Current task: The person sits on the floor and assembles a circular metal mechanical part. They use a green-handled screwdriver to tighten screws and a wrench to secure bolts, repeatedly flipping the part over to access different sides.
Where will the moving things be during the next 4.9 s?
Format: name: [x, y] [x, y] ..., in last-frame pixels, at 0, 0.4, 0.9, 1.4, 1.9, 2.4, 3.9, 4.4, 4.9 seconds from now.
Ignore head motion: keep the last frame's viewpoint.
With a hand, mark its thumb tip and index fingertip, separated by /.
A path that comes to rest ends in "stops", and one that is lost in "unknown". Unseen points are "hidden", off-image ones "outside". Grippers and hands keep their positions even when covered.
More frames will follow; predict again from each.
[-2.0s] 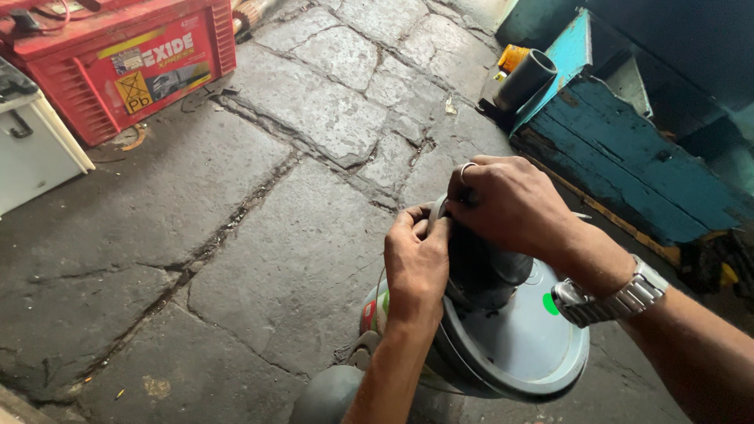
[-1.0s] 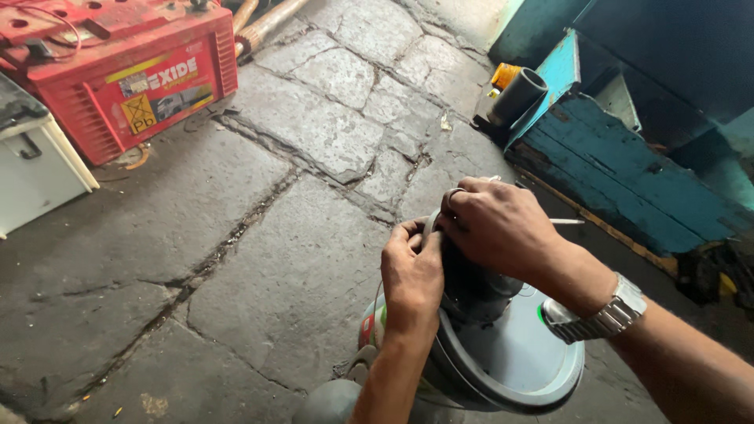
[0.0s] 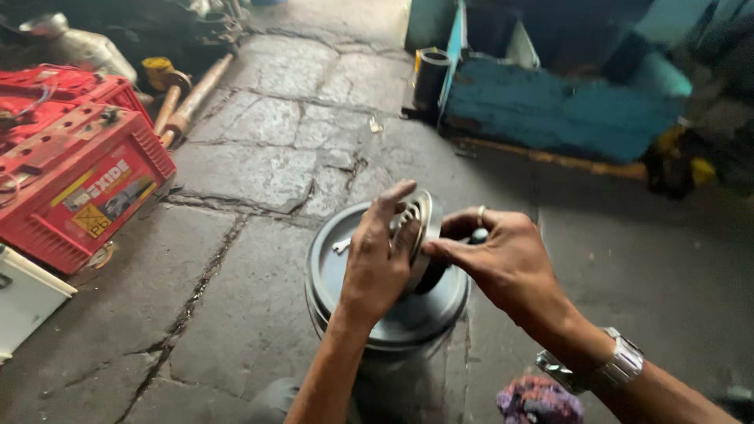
round metal horn with grille: [419, 241] [417, 232] [404, 253] [429, 265] [402, 260] [403, 277] [441, 302] stops
green-handled screwdriver: [478, 237] [465, 199] [482, 231] [502, 244] [478, 195] [411, 210] hidden hidden hidden
small silver wrench: [344, 244] [344, 244] [344, 244] [344, 244] [344, 244] [354, 236] [540, 340] [542, 327] [540, 330]
left hand: [413, 222]/[406, 183] [432, 228]/[426, 200] [426, 254]/[434, 210] [440, 277]/[421, 224] [413, 291]/[411, 245] [430, 314]/[420, 274] [475, 352]/[491, 321] stops
right hand: [429, 242]/[433, 235] [443, 212]/[440, 198] [454, 236]/[444, 210] [459, 244]/[475, 203] [444, 202]/[435, 185] [378, 224]/[370, 216] [584, 340]/[588, 336] [593, 330]/[592, 326] [597, 323]/[590, 323]

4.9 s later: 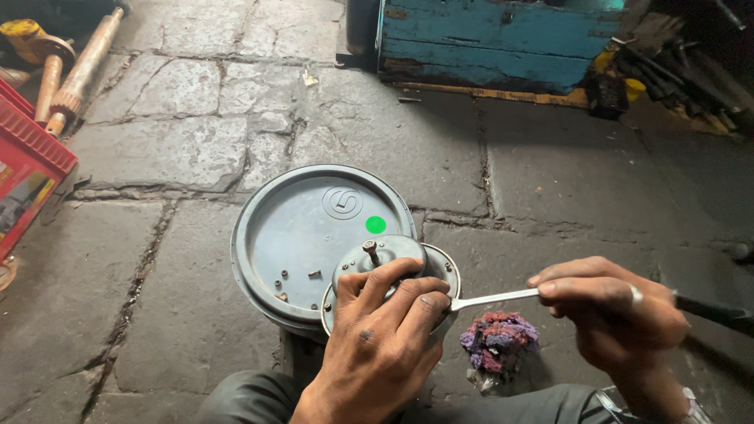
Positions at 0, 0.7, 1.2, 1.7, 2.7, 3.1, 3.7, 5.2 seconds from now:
round metal horn with grille: [390, 289] [371, 268] [324, 244] [318, 242] [316, 241] [312, 241] [303, 247] [308, 246]
green-handled screwdriver: hidden [601, 256] [447, 237] [362, 211] [360, 221] [386, 223] [359, 232] [372, 222]
small silver wrench: [501, 298] [466, 247] [256, 188] [260, 192] [255, 200] [254, 199] [254, 207] [261, 203]
left hand: [431, 338]/[444, 301] [408, 289]/[401, 255] [310, 223]/[291, 219] [311, 226]/[291, 218] [310, 226]/[288, 221] [308, 229]/[288, 223] [299, 233]/[284, 232] [305, 236]/[284, 234]
right hand: [559, 282]/[552, 283] [553, 266]/[562, 227] [461, 232]/[510, 203] [370, 197]/[414, 168] [393, 218]/[415, 181] [401, 243]/[397, 208] [413, 259]/[331, 246] [389, 251]/[349, 205]

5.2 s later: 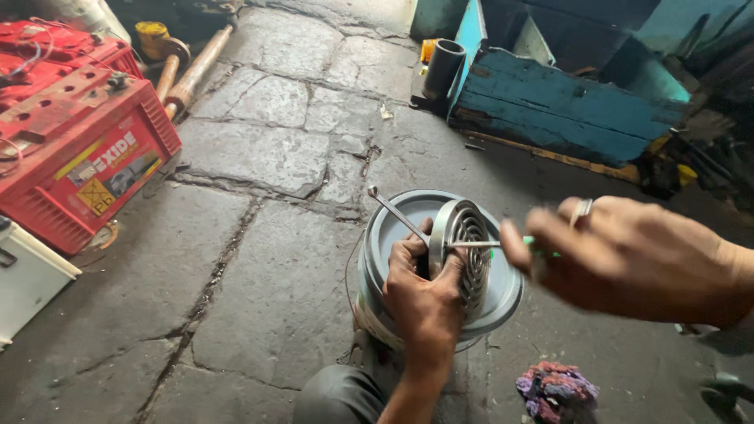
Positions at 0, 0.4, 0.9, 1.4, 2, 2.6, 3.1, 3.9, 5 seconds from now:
green-handled screwdriver: [530, 245] [520, 249] [518, 255] [519, 254] [516, 250] [514, 256] [514, 253] [515, 242] [500, 242]
small silver wrench: [398, 214] [397, 217] [396, 217] [395, 216] [395, 215] [393, 216] [398, 215] [390, 218] [379, 219]
right hand: [542, 272]/[510, 227] [513, 272]/[510, 237] [511, 261]/[518, 254] [513, 265]/[514, 254] [527, 269]/[519, 237] [527, 274]/[491, 248] [513, 282]/[482, 237] [531, 258]/[494, 232] [503, 270]/[490, 232]

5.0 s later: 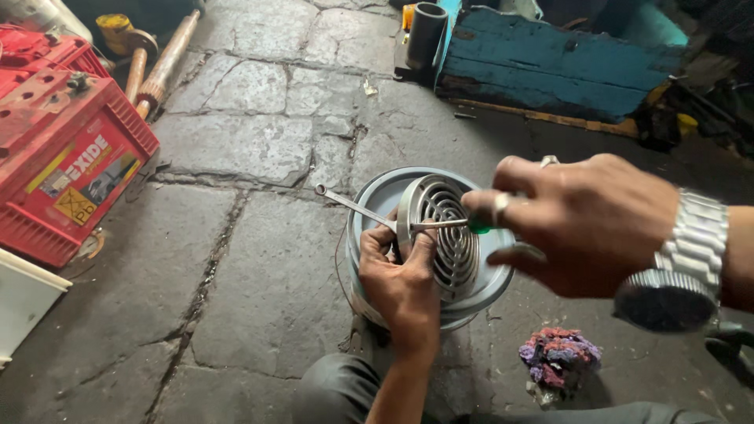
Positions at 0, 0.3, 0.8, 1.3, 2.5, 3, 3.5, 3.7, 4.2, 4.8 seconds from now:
round metal horn with grille: [437, 237] [438, 240] [440, 240] [438, 239] [432, 242] [436, 241] [434, 242] [438, 241] [438, 244] [438, 254]
green-handled screwdriver: [483, 221] [484, 224] [480, 225] [472, 223] [466, 226] [467, 225] [459, 231] [467, 225] [463, 222] [470, 242]
small silver wrench: [357, 207] [358, 214] [357, 214] [351, 218] [349, 220] [351, 218] [352, 219] [353, 215] [354, 218] [357, 226]
left hand: [431, 227]/[411, 220] [432, 227]/[412, 223] [428, 229]/[409, 228] [424, 229]/[405, 227] [423, 232]/[402, 233] [422, 233]/[402, 234] [423, 232]/[402, 238] [424, 233]/[404, 236] [424, 237]/[406, 240] [428, 244]/[410, 247]
right hand: [489, 250]/[472, 211] [491, 240]/[500, 229] [479, 234]/[500, 240] [495, 232]/[461, 199] [499, 236]/[465, 203] [488, 237]/[446, 218] [486, 241]/[447, 225] [465, 249]/[441, 234] [470, 242]/[509, 204] [471, 262]/[532, 253]

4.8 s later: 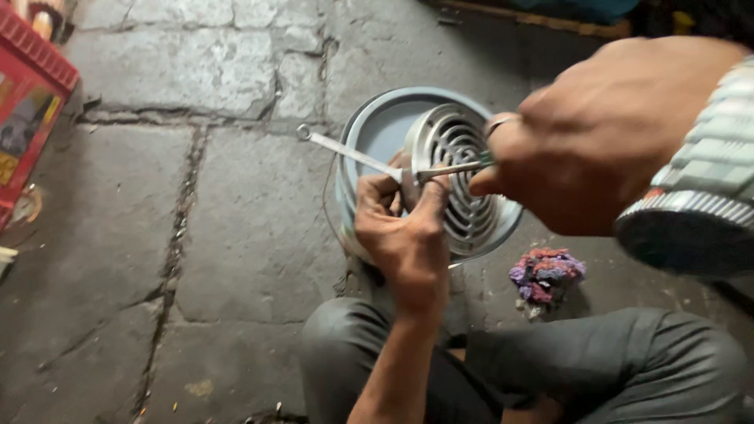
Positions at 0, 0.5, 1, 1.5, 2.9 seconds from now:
round metal horn with grille: [450, 179] [454, 175] [527, 171] [518, 164] [487, 176]
green-handled screwdriver: [490, 163] [600, 168] [615, 226] [592, 210] [653, 241]
small silver wrench: [350, 153] [359, 148] [631, 213] [583, 207] [629, 244]
left hand: [437, 169]/[416, 174] [449, 165]/[423, 171] [567, 214]/[569, 208] [558, 218]/[569, 204] [558, 201]/[547, 185]
right hand: [493, 186]/[564, 170] [576, 200]/[559, 200] [605, 232]/[596, 207] [591, 210]/[576, 201] [641, 248]/[626, 248]

